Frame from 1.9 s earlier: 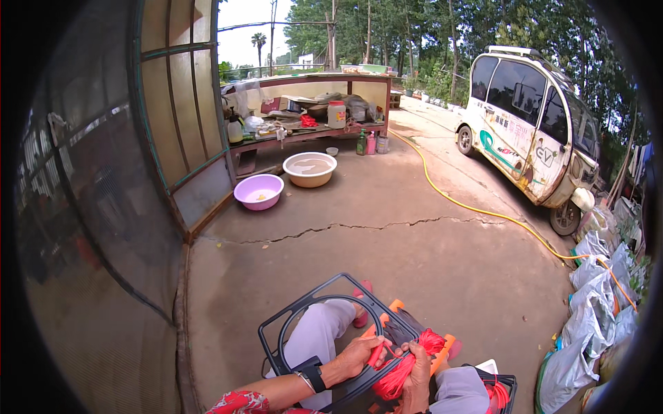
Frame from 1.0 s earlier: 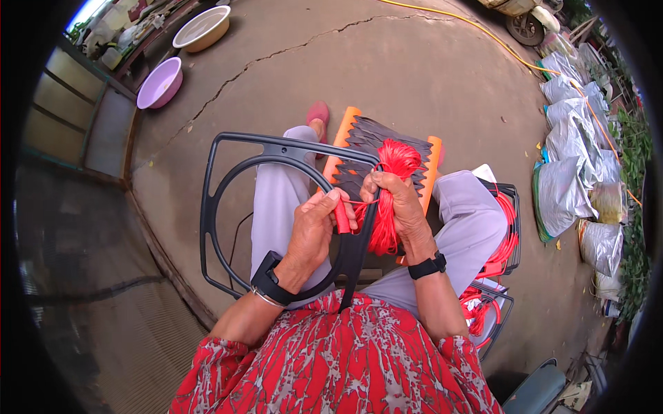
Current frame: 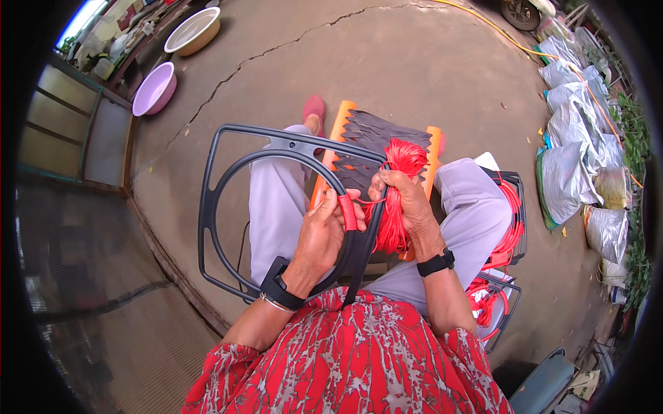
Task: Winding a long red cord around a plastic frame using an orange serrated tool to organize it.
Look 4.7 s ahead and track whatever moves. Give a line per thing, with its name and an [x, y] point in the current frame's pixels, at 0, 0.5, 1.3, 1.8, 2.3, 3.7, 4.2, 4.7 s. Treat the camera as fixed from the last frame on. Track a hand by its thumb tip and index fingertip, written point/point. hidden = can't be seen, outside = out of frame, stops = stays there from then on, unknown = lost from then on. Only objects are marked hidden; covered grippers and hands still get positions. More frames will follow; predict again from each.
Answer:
black plastic frame with ring: [285, 215] [288, 210] [295, 177] [311, 200] [300, 211] [323, 208] [298, 197] [303, 192]
red cord bundle: [398, 195] [405, 192] [416, 210] [440, 251] [387, 238] [341, 189] [348, 190] [402, 239]
left hand: [330, 187]/[356, 194] [340, 188]/[362, 191] [358, 185]/[368, 194] [372, 228]/[377, 233] [364, 246]/[355, 247] [380, 249]/[371, 260] [357, 213]/[352, 229] [358, 209]/[358, 227]
right hand: [385, 172]/[384, 179] [393, 172]/[392, 180] [410, 193]/[407, 192] [425, 247]/[432, 238] [366, 242]/[370, 231] [375, 216]/[351, 203] [361, 238]/[377, 228] [423, 249]/[434, 234]

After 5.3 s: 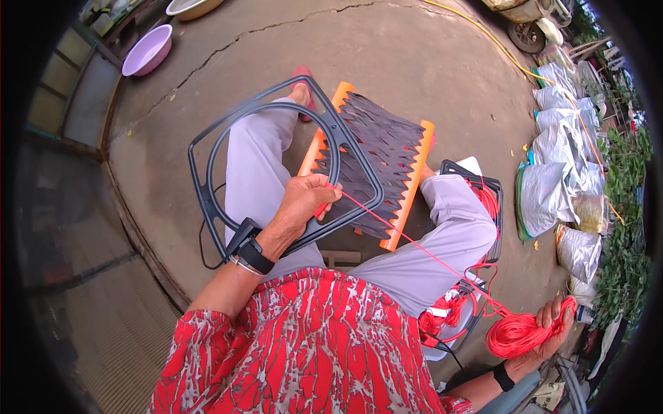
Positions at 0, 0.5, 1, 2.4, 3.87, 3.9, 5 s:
black plastic frame with ring: [282, 169] [312, 189] [318, 194] [321, 172] [313, 171] [312, 170] [307, 174]
red cord bundle: [526, 331] [602, 259] hidden [327, 159] [361, 196] [360, 196] [389, 215]
left hand: [337, 188]/[333, 194] [362, 242]/[348, 242] [363, 243]/[350, 249] [360, 197]/[363, 214] stops

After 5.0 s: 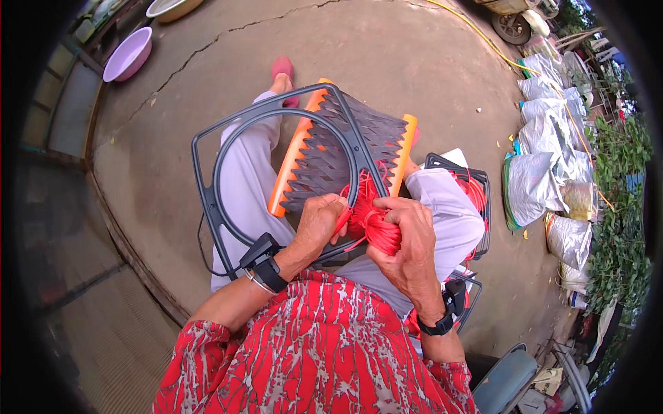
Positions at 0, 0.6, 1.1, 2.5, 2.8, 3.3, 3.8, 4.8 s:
black plastic frame with ring: [288, 176] [286, 182] [277, 175] [294, 182] [297, 177] [293, 170] [288, 170] [300, 169]
red cord bundle: [373, 215] [341, 199] [507, 308] [395, 280] [406, 261] [360, 242] [358, 249] [400, 243]
left hand: [344, 200]/[348, 216] [339, 205]/[344, 209] [334, 192]/[336, 207] [357, 220]/[359, 229] [354, 209]/[358, 217] [349, 140]/[356, 146] [345, 155]/[353, 169] [354, 163]/[377, 177]
right hand: [376, 240]/[387, 219] [335, 226]/[351, 193] [536, 289]/[524, 290] [384, 283]/[386, 273] [404, 245]/[403, 241] [345, 234]/[355, 221] [335, 243]/[349, 234] [387, 236]/[392, 230]

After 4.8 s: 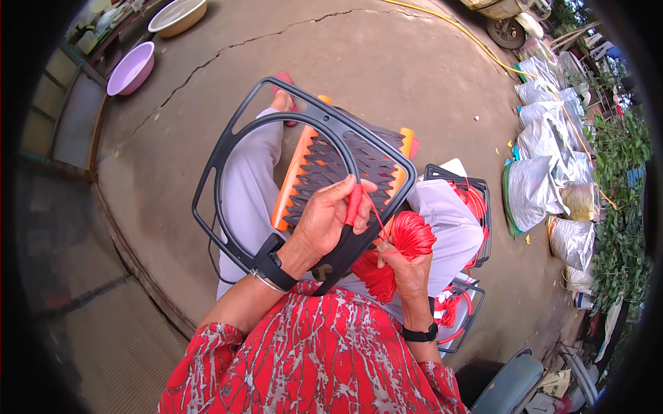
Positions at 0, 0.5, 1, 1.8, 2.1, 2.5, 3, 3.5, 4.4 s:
black plastic frame with ring: [298, 184] [328, 174] [318, 193] [319, 215] [307, 195] [280, 190] [267, 188] [284, 187] [273, 192]
red cord bundle: [396, 252] [460, 244] [416, 263] [341, 192] [342, 196] [342, 196] [341, 199] [343, 190] [518, 297]
left hand: [349, 177]/[372, 189] [387, 212]/[394, 218] [389, 237]/[388, 245] [374, 261]/[371, 275] [360, 225]/[362, 243] [329, 209]/[331, 224] [322, 211]/[323, 219] [333, 204]/[334, 213] [331, 203]/[327, 211]
right hand: [383, 246]/[388, 239] [455, 228]/[459, 228] [397, 265]/[403, 254] [346, 212]/[330, 202] [398, 217]/[397, 200] [359, 240]/[358, 235] [337, 229]/[335, 227] [362, 212]/[357, 190] [548, 274]/[532, 275]

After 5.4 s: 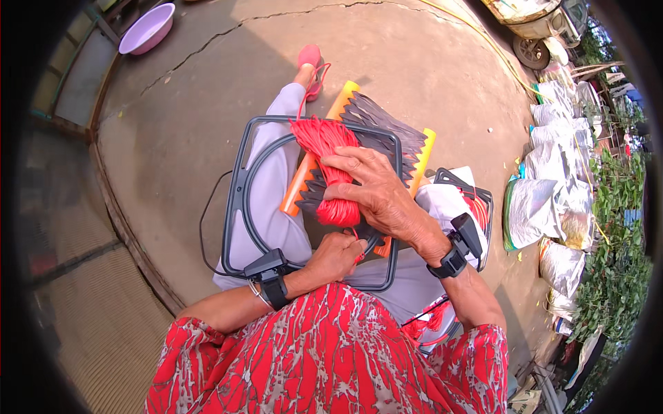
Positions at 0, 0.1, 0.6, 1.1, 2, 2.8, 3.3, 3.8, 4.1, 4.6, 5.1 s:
black plastic frame with ring: [311, 202] [312, 200] [297, 198] [302, 200] [307, 202] [301, 191] [295, 189] [295, 188] [291, 185] [292, 187] [298, 195]
red cord bundle: [331, 168] [331, 179] [331, 181] [331, 181] [347, 208] [391, 237] [348, 237] [481, 235] [520, 295] [502, 285] [516, 238]
left hand: [365, 242]/[357, 262] [366, 245]/[358, 263] [346, 238]/[341, 258] [349, 232]/[347, 254] [353, 237]/[353, 258] [351, 220]/[353, 237] [351, 223]/[358, 228] [345, 213]/[348, 233] [341, 202]/[345, 224] [353, 219]/[346, 225] [352, 221]/[352, 240]
right hand: [357, 201]/[337, 192] [364, 211]/[347, 205] [380, 246]/[382, 237] [361, 240]/[370, 224] [365, 252]/[375, 249] [391, 233]/[399, 227] [356, 246]/[348, 214] [522, 210]/[484, 209] [555, 273]/[534, 271] [534, 257]/[514, 258] [557, 205]/[532, 190]

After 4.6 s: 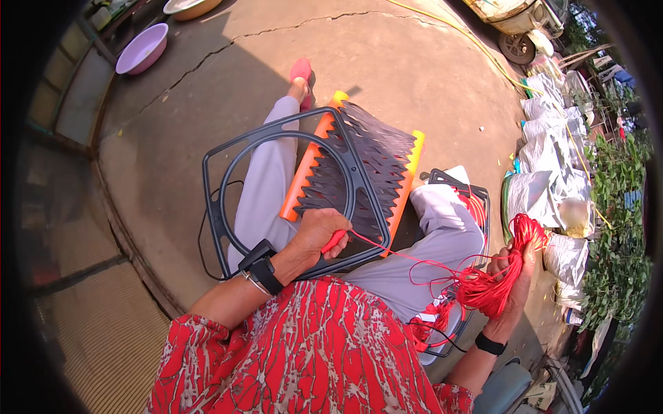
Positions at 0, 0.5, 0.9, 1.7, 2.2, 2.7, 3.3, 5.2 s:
black plastic frame with ring: [290, 195] [297, 202] [303, 201] [313, 212] [312, 205] [307, 204] [306, 206] [279, 179]
red cord bundle: [502, 271] [508, 218] [399, 222] [402, 244] [398, 231] [434, 219] [492, 191] [569, 231]
left hand: [350, 222]/[344, 228] [350, 224]/[351, 243] [357, 238]/[357, 251] [357, 268]/[350, 276] [352, 237]/[358, 263] [357, 256]/[357, 265] [353, 263]/[349, 270] [345, 234]/[353, 234]
right hand: [533, 243]/[513, 246] [547, 184]/[520, 173] [386, 223]/[391, 212] [388, 247]/[388, 240] [384, 235]/[385, 225] [419, 217]/[423, 207] [477, 174]/[481, 176] [616, 180]/[604, 171]

